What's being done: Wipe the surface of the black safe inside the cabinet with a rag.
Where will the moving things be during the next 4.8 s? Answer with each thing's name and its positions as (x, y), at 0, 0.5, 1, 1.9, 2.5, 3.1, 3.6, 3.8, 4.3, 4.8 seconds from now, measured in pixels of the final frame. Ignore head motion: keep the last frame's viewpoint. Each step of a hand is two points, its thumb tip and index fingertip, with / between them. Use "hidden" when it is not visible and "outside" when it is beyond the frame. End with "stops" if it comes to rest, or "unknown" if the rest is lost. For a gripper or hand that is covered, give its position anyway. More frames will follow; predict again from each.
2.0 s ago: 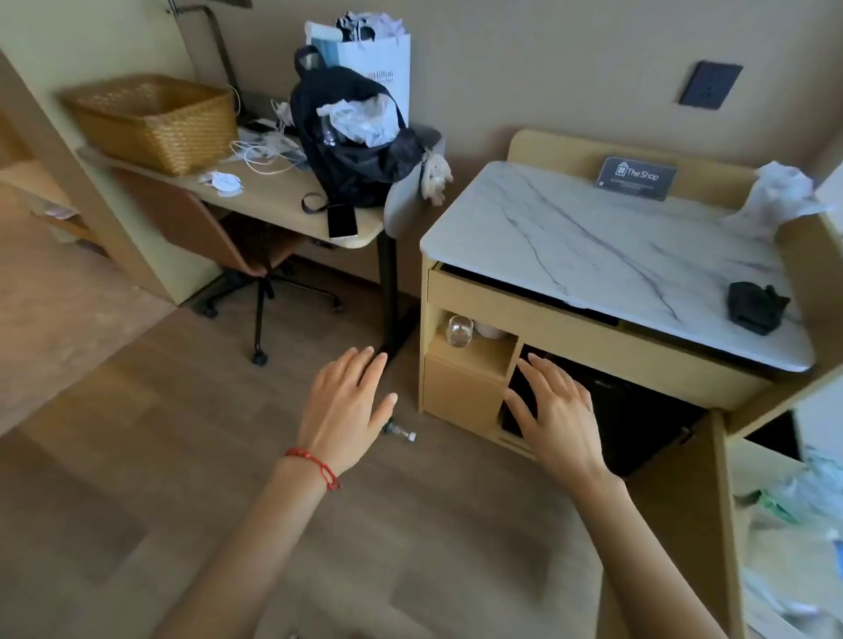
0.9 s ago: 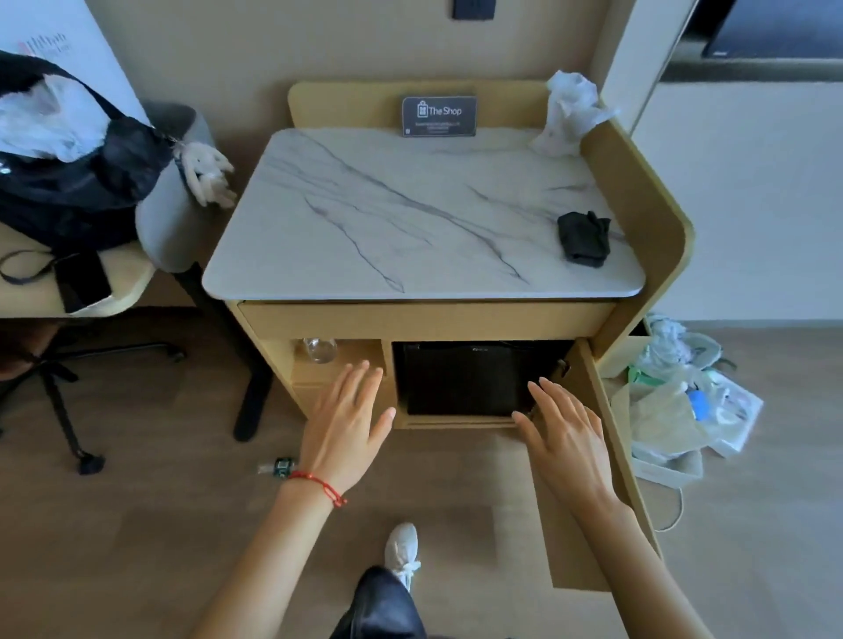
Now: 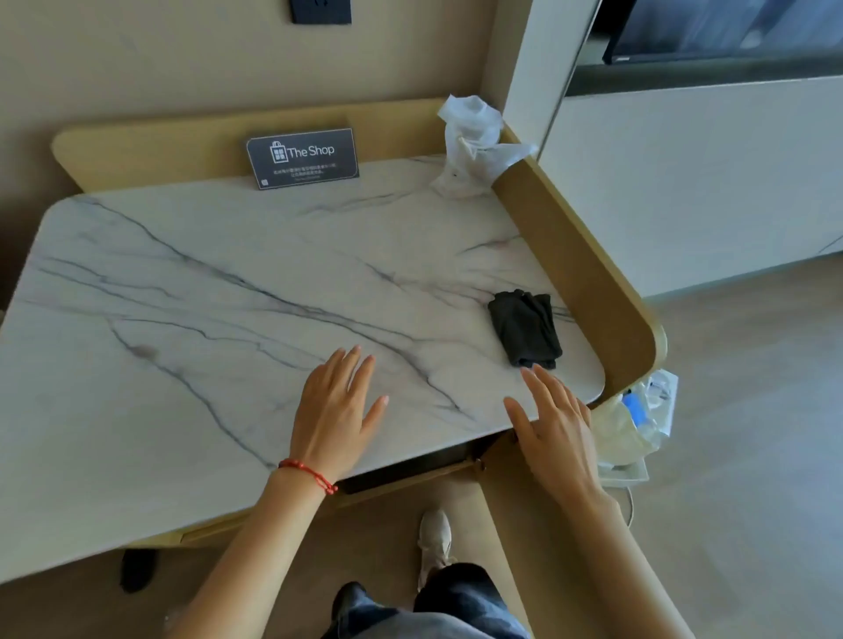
dark grey rag: (524, 328) (524, 328) (520, 325) (511, 389) (545, 511) (475, 502) (433, 478) (425, 469) (417, 464) (405, 467)
left hand: (381, 392)/(363, 371) (414, 338)/(395, 335) (412, 338)/(396, 333) (391, 403)/(374, 382) (402, 543)/(377, 505) (386, 517)/(375, 484) (367, 493)/(361, 474) (360, 494)/(353, 477) (350, 484)/(343, 470) (339, 480)/(334, 470)
right hand: (506, 397)/(521, 366) (526, 319)/(549, 301) (517, 320)/(535, 316) (512, 380)/(530, 367) (545, 502)/(559, 475) (475, 505)/(487, 481) (433, 478)/(445, 464) (424, 469)/(445, 452) (415, 463)/(426, 454) (399, 463)/(416, 456)

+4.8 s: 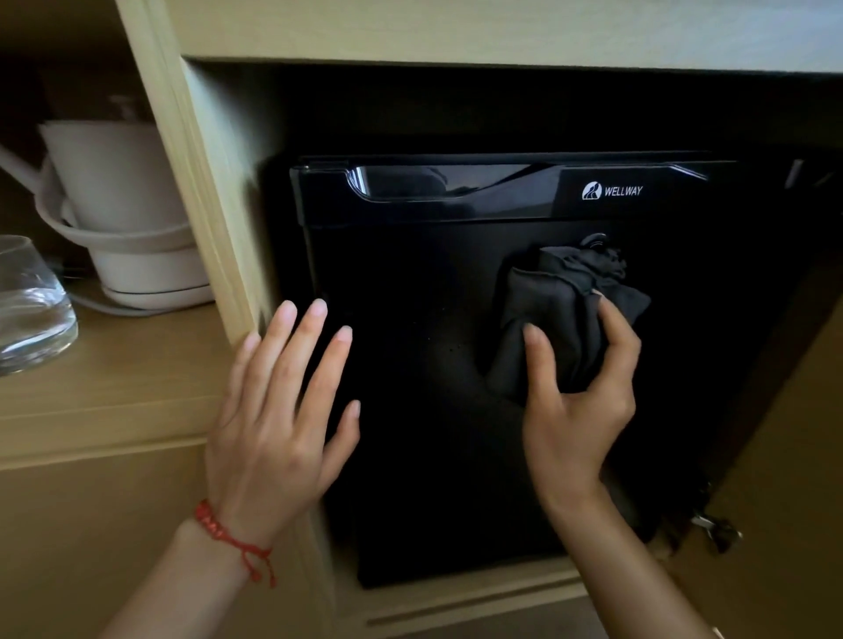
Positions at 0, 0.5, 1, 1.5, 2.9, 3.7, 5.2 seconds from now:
dark grey rag: (566, 316) (533, 305) (455, 317) (611, 330) (647, 304) (725, 289) (617, 457)
left hand: (346, 382)/(335, 319) (334, 386)/(316, 322) (319, 401)/(284, 337) (317, 414)/(281, 348) (450, 385)/(450, 313) (449, 389)/(455, 318) (423, 447)/(421, 384)
right hand: (538, 326)/(597, 296) (514, 317)/(561, 284) (436, 333)/(480, 297) (586, 338)/(636, 319) (629, 315)/(682, 288) (715, 291)/(767, 270) (595, 459)/(638, 441)

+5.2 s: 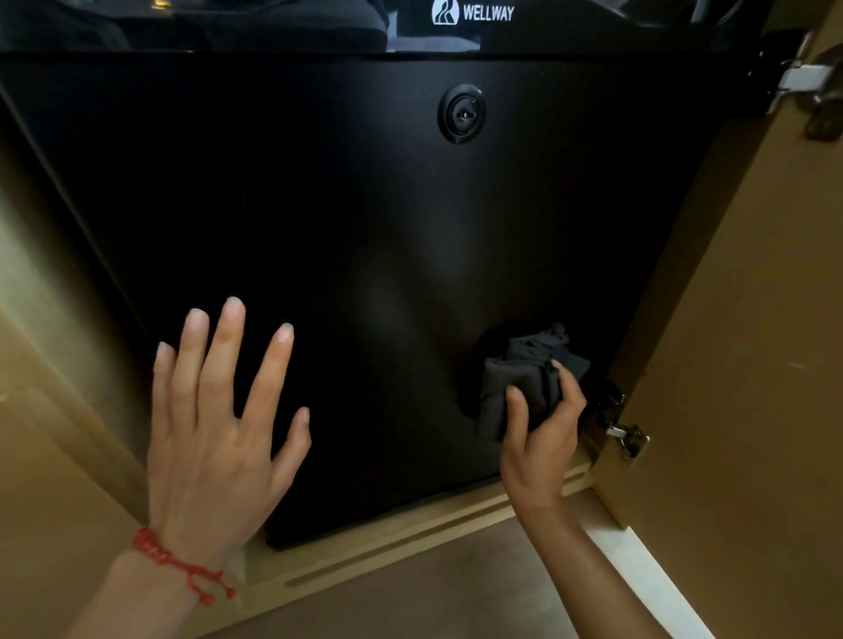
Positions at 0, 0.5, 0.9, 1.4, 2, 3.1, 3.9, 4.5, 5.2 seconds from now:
dark grey rag: (528, 378) (561, 370) (579, 344) (572, 413) (500, 369) (416, 433) (376, 444) (389, 528) (514, 595)
left hand: (298, 392)/(276, 314) (326, 426)/(316, 353) (331, 432)/(321, 357) (325, 453)/(318, 380) (295, 440)/(272, 367) (271, 485)/(257, 407) (261, 475)/(240, 393) (313, 576)/(297, 485) (412, 599)/(388, 533)
right hand: (506, 384)/(550, 359) (546, 368)/(583, 352) (572, 343)/(609, 328) (566, 413)/(597, 403) (481, 379)/(517, 355) (398, 447)/(437, 428) (352, 451)/(397, 437) (377, 512)/(408, 489) (501, 573)/(526, 541)

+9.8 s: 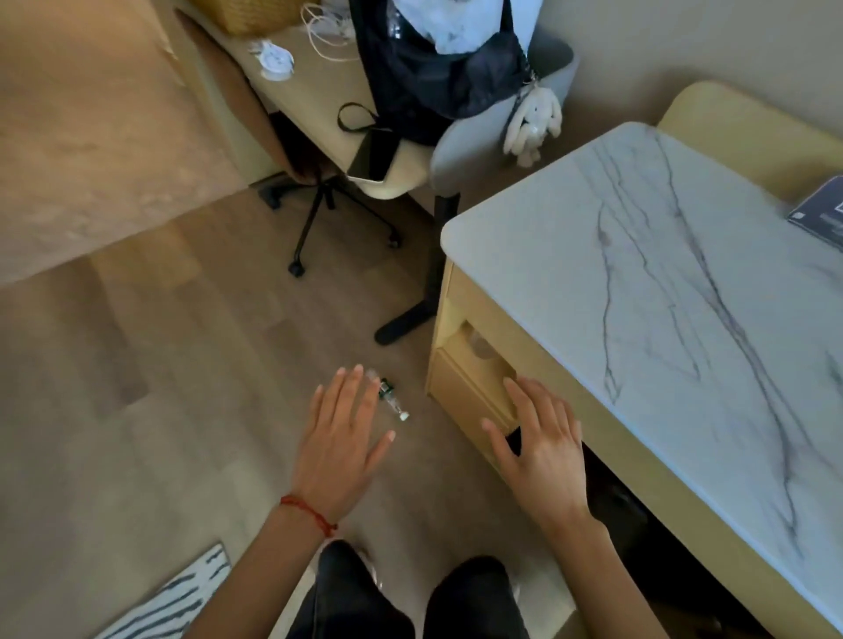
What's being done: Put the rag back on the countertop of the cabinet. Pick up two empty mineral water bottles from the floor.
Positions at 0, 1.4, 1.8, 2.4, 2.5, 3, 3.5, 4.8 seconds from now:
empty water bottle with green label: (387, 394) (387, 394) (387, 394) (387, 394) (387, 394) (387, 394) (388, 398) (373, 439)
left hand: (390, 416)/(369, 382) (362, 248)/(386, 233) (360, 277)/(389, 277) (365, 363)/(390, 364) (369, 376)/(391, 377) (386, 401)/(400, 402) (383, 403)/(401, 393) (385, 449)/(394, 449)
right hand: (488, 415)/(508, 387) (401, 280)/(429, 293) (362, 336)/(387, 361) (336, 431)/(349, 454) (341, 442)/(352, 465) (366, 455)/(374, 471) (368, 449)/(377, 462) (348, 488)/(356, 512)

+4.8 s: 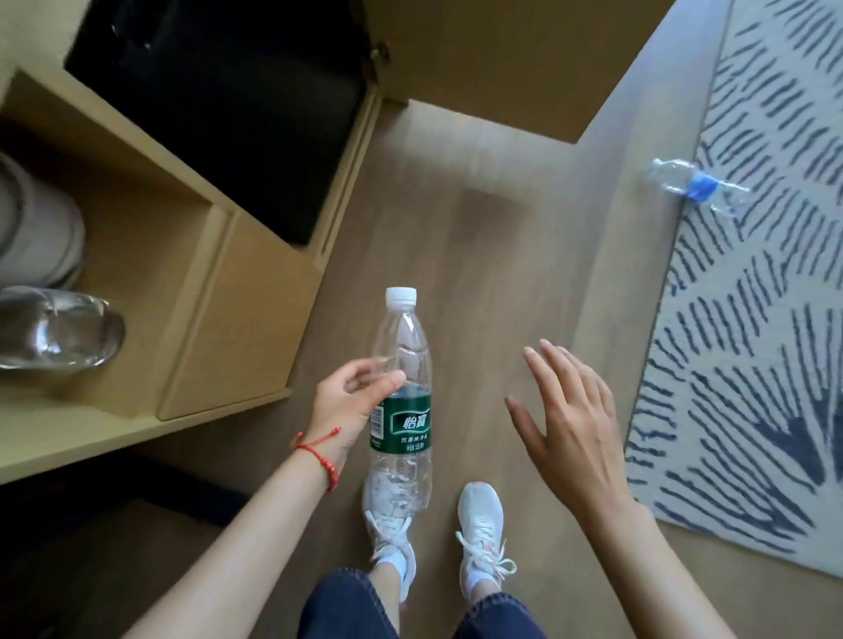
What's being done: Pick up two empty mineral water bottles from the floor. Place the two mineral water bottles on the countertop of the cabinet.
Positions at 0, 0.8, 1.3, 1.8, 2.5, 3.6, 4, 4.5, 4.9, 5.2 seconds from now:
empty water bottle with green label: (400, 408) outside outside outside outside (662, 233) (700, 212) outside outside outside
empty water bottle with blue label: (702, 187) (702, 187) (702, 187) (702, 187) (702, 187) (702, 189) (749, 162) outside outside hidden
right hand: (511, 391)/(529, 351) outside outside outside outside (679, 174)/(676, 160) (730, 134)/(719, 133) outside outside unknown

